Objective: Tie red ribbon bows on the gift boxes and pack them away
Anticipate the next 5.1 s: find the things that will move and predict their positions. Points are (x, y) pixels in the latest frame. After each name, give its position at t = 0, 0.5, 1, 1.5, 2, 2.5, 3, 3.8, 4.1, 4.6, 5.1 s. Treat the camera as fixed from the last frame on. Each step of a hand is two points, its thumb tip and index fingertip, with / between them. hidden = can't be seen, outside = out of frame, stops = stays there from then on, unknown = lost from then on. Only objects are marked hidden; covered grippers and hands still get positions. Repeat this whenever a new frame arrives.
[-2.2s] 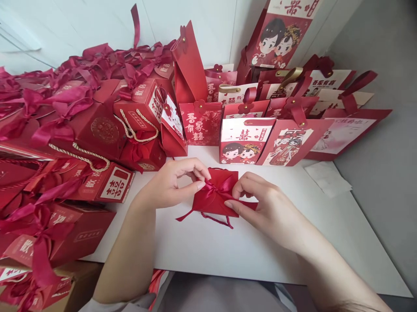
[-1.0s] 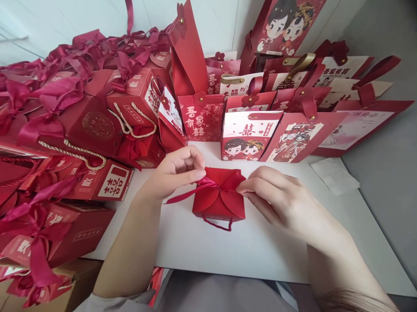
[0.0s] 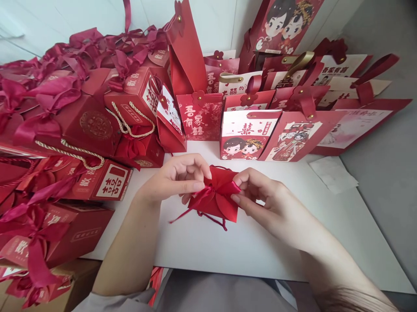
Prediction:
small red gift box with ribbon bow: (216, 193) (214, 191) (214, 190) (215, 191) (217, 190) (219, 189) (213, 184) (222, 185) stops
left hand: (206, 185)/(206, 179) (210, 176)/(203, 175) (205, 170)/(204, 163) (211, 169)/(206, 168) (215, 178)/(207, 175) (216, 178)/(211, 172) (210, 170)/(207, 159) (213, 170)/(210, 167) (220, 175)/(214, 166) (204, 177)/(213, 161) (211, 174)/(206, 173)
right hand: (236, 196)/(235, 196) (240, 199)/(235, 191) (236, 191)/(233, 191) (232, 183)/(245, 200) (234, 179)/(249, 197) (235, 179)/(247, 195) (232, 175)/(243, 192) (217, 227)/(217, 230) (213, 238)/(234, 244) (238, 189)/(239, 176) (237, 176)/(237, 181)

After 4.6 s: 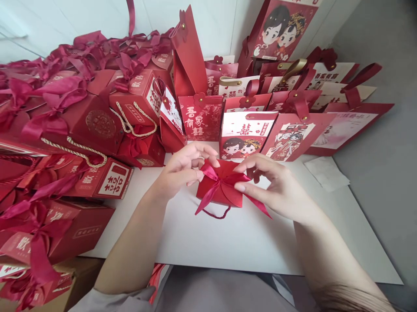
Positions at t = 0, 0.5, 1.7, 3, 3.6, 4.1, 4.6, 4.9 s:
left hand: (206, 174)/(214, 159) (212, 172)/(207, 171) (216, 173)/(211, 171) (216, 174)/(212, 184) (215, 173)/(201, 181) (205, 157)/(201, 153) (214, 165)/(207, 171) (214, 162)/(206, 172)
right hand: (237, 184)/(238, 173) (236, 173)/(236, 178) (236, 174)/(236, 180) (237, 174)/(236, 179) (237, 175)/(235, 180) (238, 171)/(236, 173) (241, 167)/(246, 176) (239, 179)/(245, 202)

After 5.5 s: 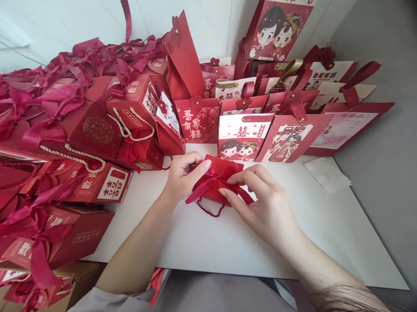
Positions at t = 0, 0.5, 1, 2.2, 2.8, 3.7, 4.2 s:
left hand: (211, 161)/(200, 175) (208, 163)/(193, 177) (207, 164)/(193, 177) (209, 174)/(202, 179) (210, 169)/(201, 178) (214, 171)/(207, 177) (216, 173)/(200, 182)
right hand: (226, 187)/(229, 186) (231, 183)/(225, 185) (235, 186)/(228, 189) (242, 181)/(240, 186) (233, 182)/(229, 186) (233, 181)/(241, 194) (233, 180)/(237, 189)

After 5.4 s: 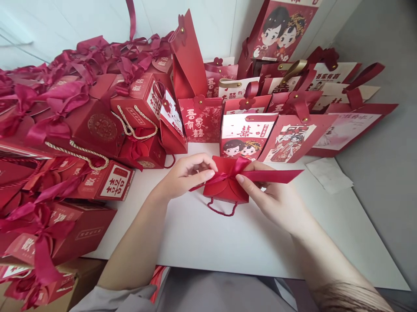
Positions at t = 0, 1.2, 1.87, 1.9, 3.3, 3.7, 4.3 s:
small red gift box with ribbon bow: (227, 180) (220, 182) (216, 189) (216, 189) (223, 186) (223, 188) (220, 187)
left hand: (216, 172)/(215, 172) (213, 171)/(195, 181) (216, 177)/(191, 182) (216, 177)/(191, 182) (217, 178)/(202, 187) stops
right hand: (240, 176)/(242, 184) (237, 184)/(237, 192) (241, 194)/(230, 200) (242, 194)/(231, 199) (278, 155)/(268, 153) (264, 175)/(256, 174) (227, 186)/(222, 185)

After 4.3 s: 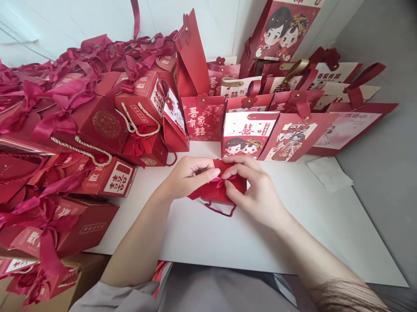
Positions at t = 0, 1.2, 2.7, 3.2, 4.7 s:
left hand: (218, 169)/(203, 182) (222, 167)/(201, 179) (222, 179)/(198, 178) (217, 177)/(195, 179) (218, 181)/(220, 181)
right hand: (228, 182)/(224, 181) (229, 180)/(228, 179) (243, 167)/(256, 180) (241, 167)/(255, 180) (239, 164)/(247, 174)

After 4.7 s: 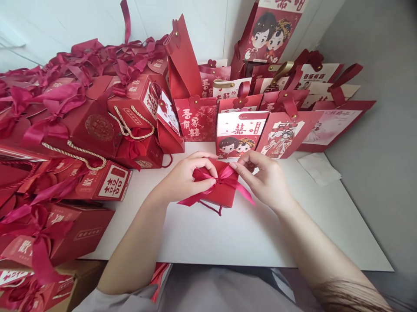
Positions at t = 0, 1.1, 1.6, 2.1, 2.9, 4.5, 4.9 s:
left hand: (213, 181)/(215, 181) (209, 166)/(207, 169) (202, 160)/(202, 157) (198, 158)/(194, 157) (185, 151)/(200, 150) (188, 159)/(198, 155) (210, 178)/(200, 177)
right hand: (233, 163)/(241, 172) (196, 216)/(198, 204) (211, 207)/(198, 198) (214, 212)/(203, 213) (186, 215)/(184, 216) (183, 269)/(171, 246) (211, 215)/(203, 217)

